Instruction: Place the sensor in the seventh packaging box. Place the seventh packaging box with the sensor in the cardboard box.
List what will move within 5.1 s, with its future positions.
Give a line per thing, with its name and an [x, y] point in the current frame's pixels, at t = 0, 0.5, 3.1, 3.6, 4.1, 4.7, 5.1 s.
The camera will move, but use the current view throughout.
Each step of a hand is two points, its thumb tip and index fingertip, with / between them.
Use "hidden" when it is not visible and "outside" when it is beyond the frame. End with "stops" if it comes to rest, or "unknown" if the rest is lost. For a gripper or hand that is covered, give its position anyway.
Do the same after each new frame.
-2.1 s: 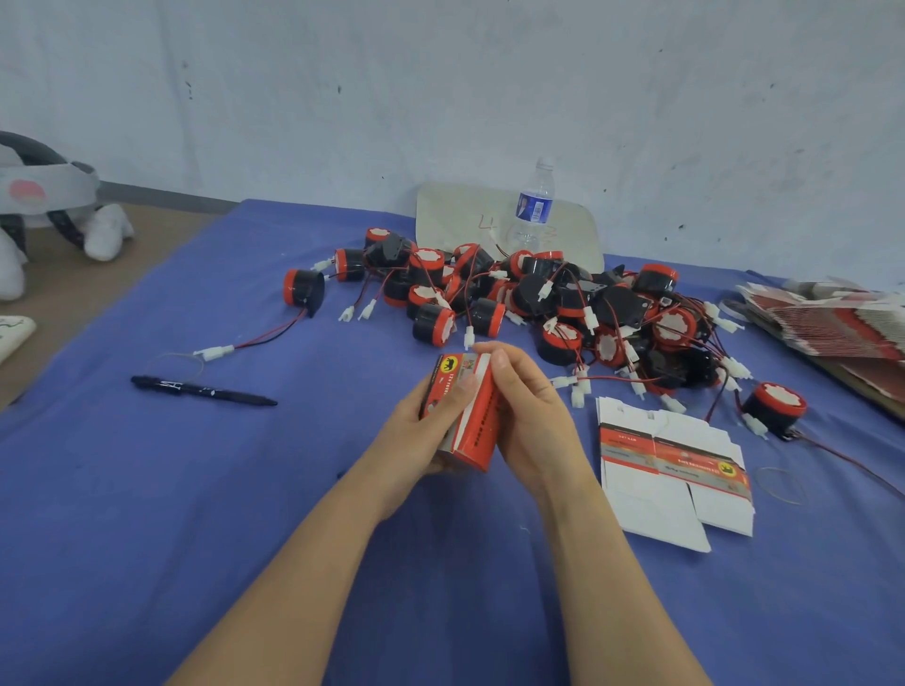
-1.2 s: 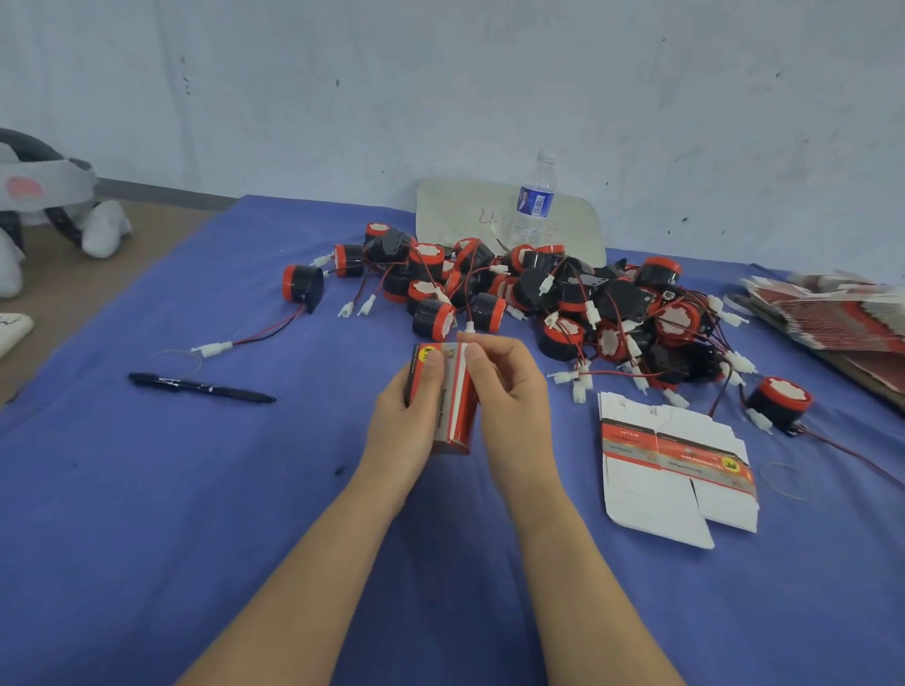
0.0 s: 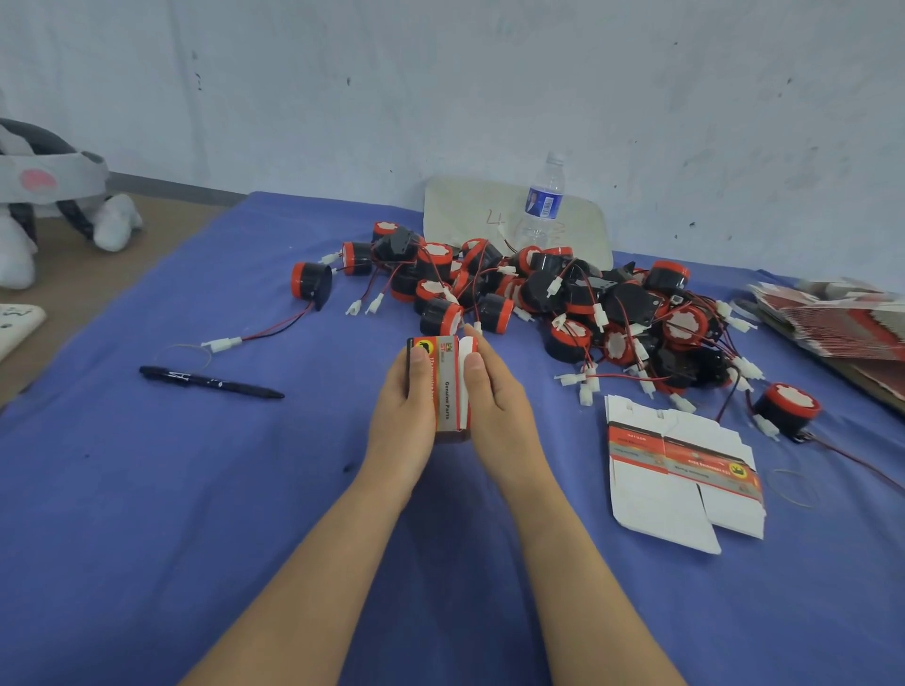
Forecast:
red printed packaging box: [440, 386] [437, 386] [423, 375] [427, 368] outside hidden hidden
left hand: [420, 344]/[440, 342] [414, 342]/[437, 341] [410, 346]/[428, 344] [407, 341]/[404, 322] [891, 289]/[840, 272] outside [652, 421]/[626, 404]

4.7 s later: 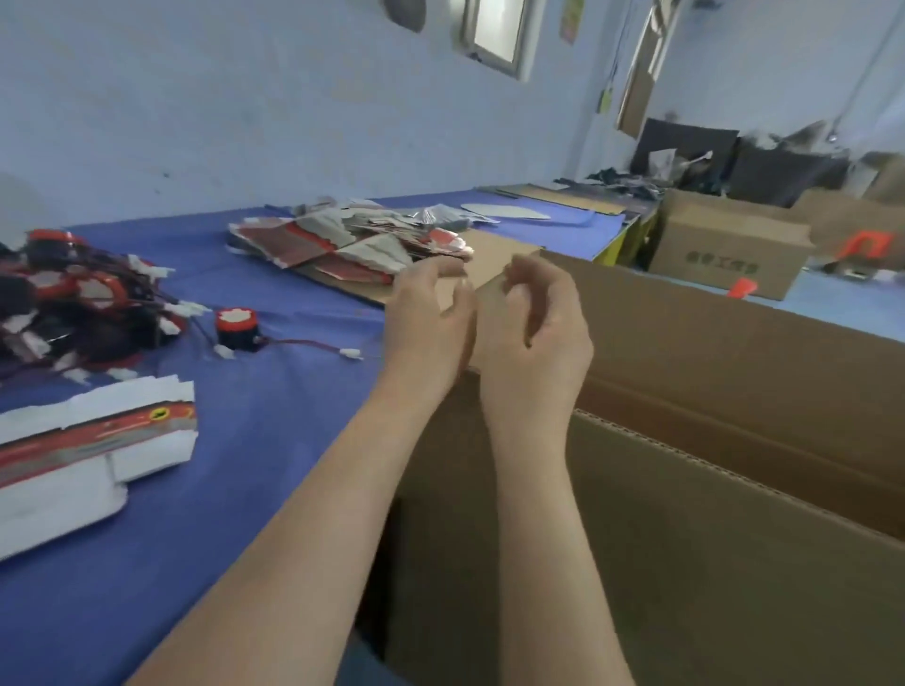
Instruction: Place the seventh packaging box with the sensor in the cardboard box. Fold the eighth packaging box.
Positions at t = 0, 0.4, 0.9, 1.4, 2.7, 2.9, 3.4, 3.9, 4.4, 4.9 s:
red printed packaging box: [78, 446] [76, 446] [14, 380] outside outside outside outside outside outside outside
left hand: [458, 280]/[459, 261] outside outside outside outside outside outside outside outside outside
right hand: [521, 286]/[511, 252] [131, 428]/[143, 429] [76, 386]/[110, 331] outside/[9, 304] outside outside outside outside outside outside

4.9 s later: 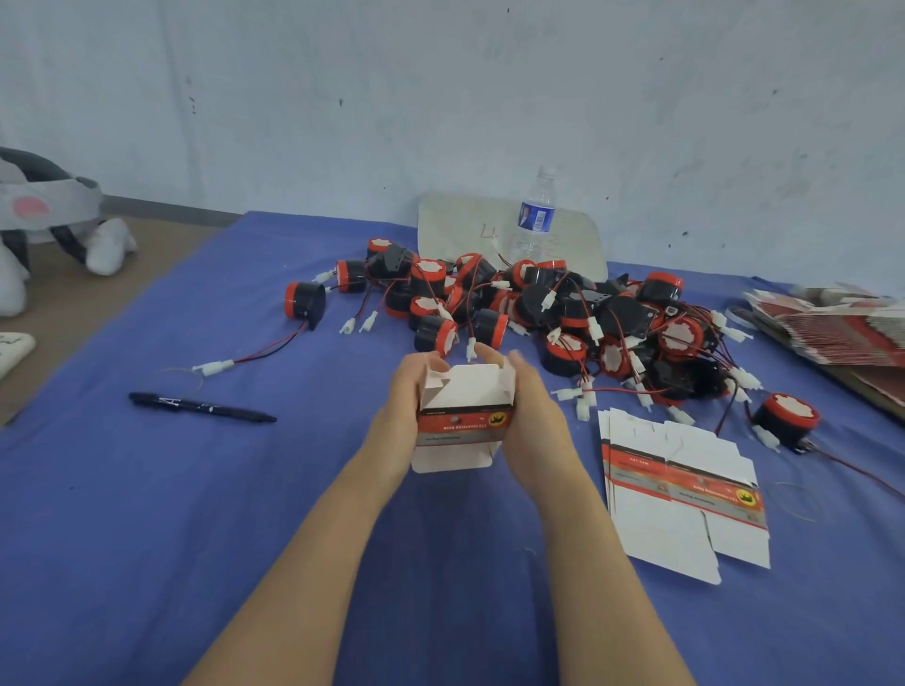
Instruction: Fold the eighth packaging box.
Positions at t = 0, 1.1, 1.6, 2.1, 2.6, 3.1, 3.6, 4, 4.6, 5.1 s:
red printed packaging box: [464, 410] [456, 421] [470, 420] [462, 414] [457, 411] [460, 405] [441, 344] [459, 396] [450, 443] [435, 408]
left hand: [418, 344]/[457, 361] [428, 391]/[449, 371] [470, 380]/[461, 347] [452, 367]/[446, 354] [445, 388]/[431, 339] [465, 379]/[412, 325] [428, 345]/[430, 340] [442, 362]/[389, 321] [409, 403]/[413, 385] [389, 375]/[377, 340]
right hand: [499, 339]/[463, 362] [485, 398]/[463, 374] [495, 398]/[473, 373] [481, 357]/[461, 358] [466, 387]/[465, 358] [517, 344]/[471, 352] [491, 340]/[481, 342] [501, 366]/[489, 358] [479, 408]/[500, 400] [468, 370]/[455, 352]

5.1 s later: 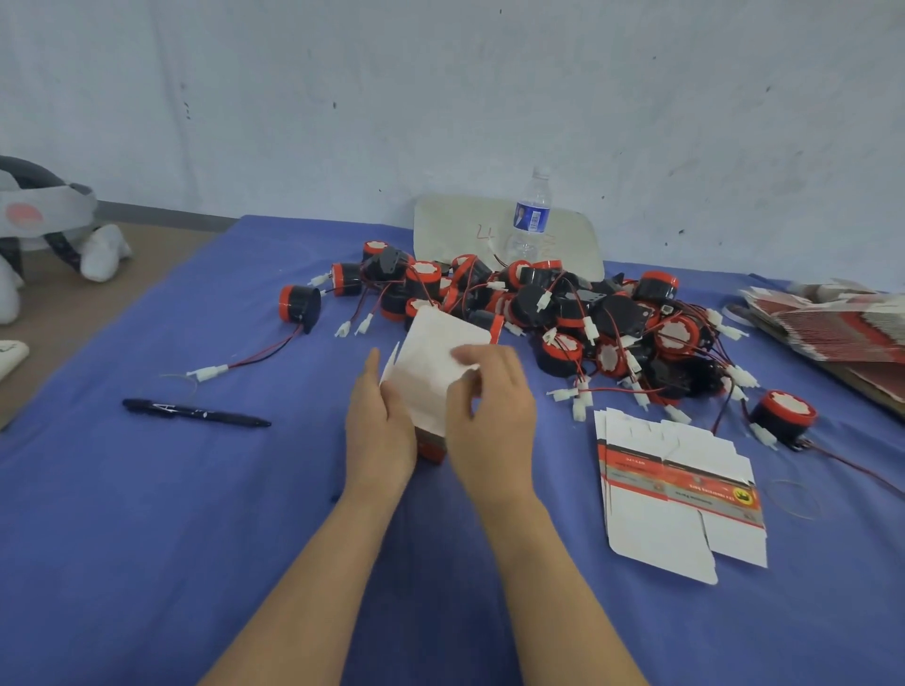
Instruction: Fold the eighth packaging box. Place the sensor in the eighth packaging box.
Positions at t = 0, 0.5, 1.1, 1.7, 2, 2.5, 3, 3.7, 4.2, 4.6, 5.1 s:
red printed packaging box: [430, 410] [425, 407] [429, 407] [452, 397] [432, 410] [434, 411] [338, 370] [339, 375] [429, 417] [425, 414] [435, 411]
round red and black wired sensor: [431, 338] [431, 338] [431, 338] [431, 338] [431, 338] [431, 338] [431, 338] [453, 309] [439, 364] [430, 392] [423, 401]
left hand: [384, 378]/[371, 343] [393, 381]/[411, 396] [380, 375]/[371, 343] [454, 380]/[447, 367] [395, 392]/[375, 335] [402, 395]/[373, 388] [291, 393]/[273, 353] [295, 391]/[289, 347] [379, 380]/[357, 352] [379, 385]/[392, 380] [432, 396]/[408, 382]
right hand: [461, 372]/[449, 354] [428, 445]/[428, 429] [405, 436]/[427, 431] [459, 396]/[464, 362] [475, 383]/[467, 353] [454, 394]/[471, 405] [441, 360]/[454, 338] [478, 303]/[494, 296] [413, 359]/[436, 338] [405, 387]/[422, 380] [485, 353]/[473, 335]

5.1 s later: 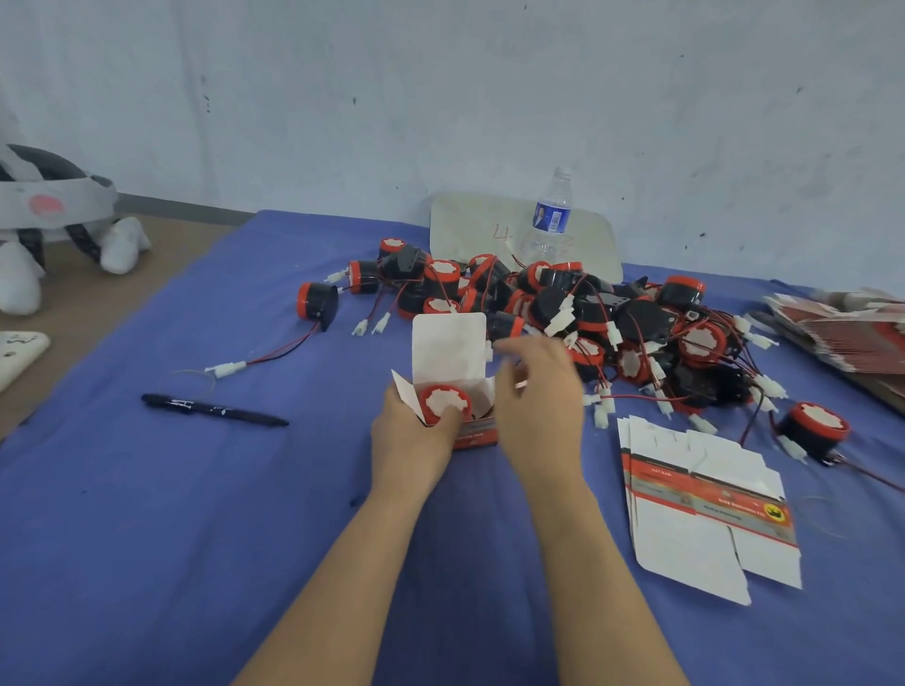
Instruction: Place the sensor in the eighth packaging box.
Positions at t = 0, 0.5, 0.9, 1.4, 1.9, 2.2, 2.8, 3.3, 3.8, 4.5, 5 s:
right hand: [510, 358]/[497, 339] [503, 352]/[495, 333] [494, 355]/[510, 315] [508, 377]/[510, 381] [494, 398]/[466, 415] [488, 391]/[478, 416] [479, 374]/[488, 392] [508, 395]/[486, 395] [513, 386]/[500, 379] [495, 383]/[484, 363] [486, 403]/[482, 391]

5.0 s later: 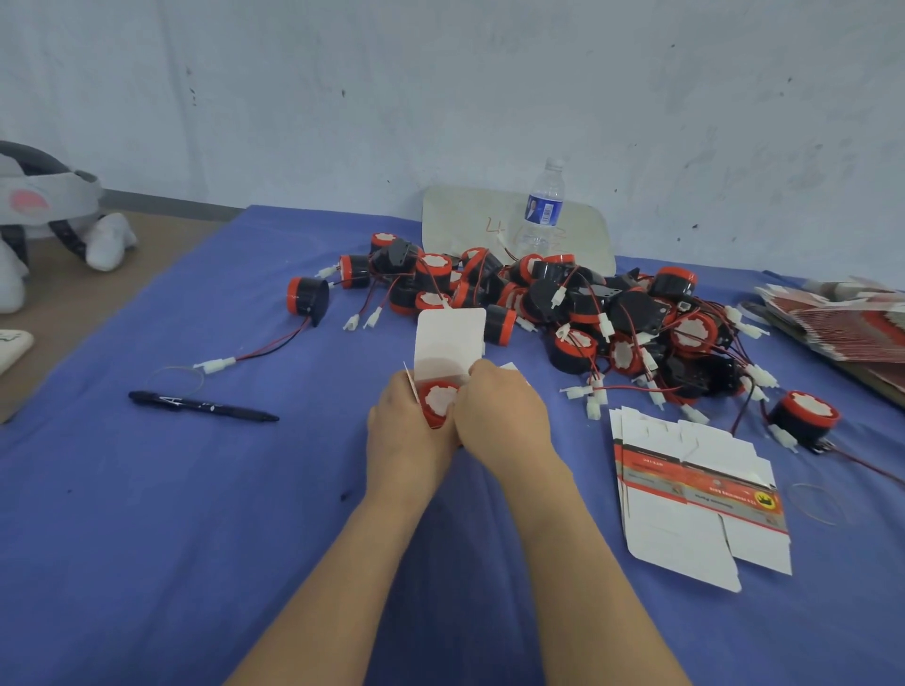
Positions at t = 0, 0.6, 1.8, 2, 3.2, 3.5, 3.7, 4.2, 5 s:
red printed packaging box: [447, 410] [456, 409] [453, 411] [454, 411] [439, 404] [428, 403] [433, 401] [438, 418] [445, 418]
left hand: [460, 400]/[428, 384] [449, 396]/[424, 379] [426, 378]/[421, 358] [433, 370]/[423, 359] [431, 379]/[407, 355] [410, 383]/[400, 357] [405, 381]/[411, 372] [408, 396]/[436, 384] [431, 401]/[445, 369]
right hand: [478, 395]/[474, 384] [537, 360]/[547, 348] [456, 384]/[506, 331] [485, 360]/[477, 359] [451, 387]/[440, 382] [447, 394]/[445, 392] [458, 389]/[464, 381] [441, 408]/[436, 377] [458, 397]/[451, 377]

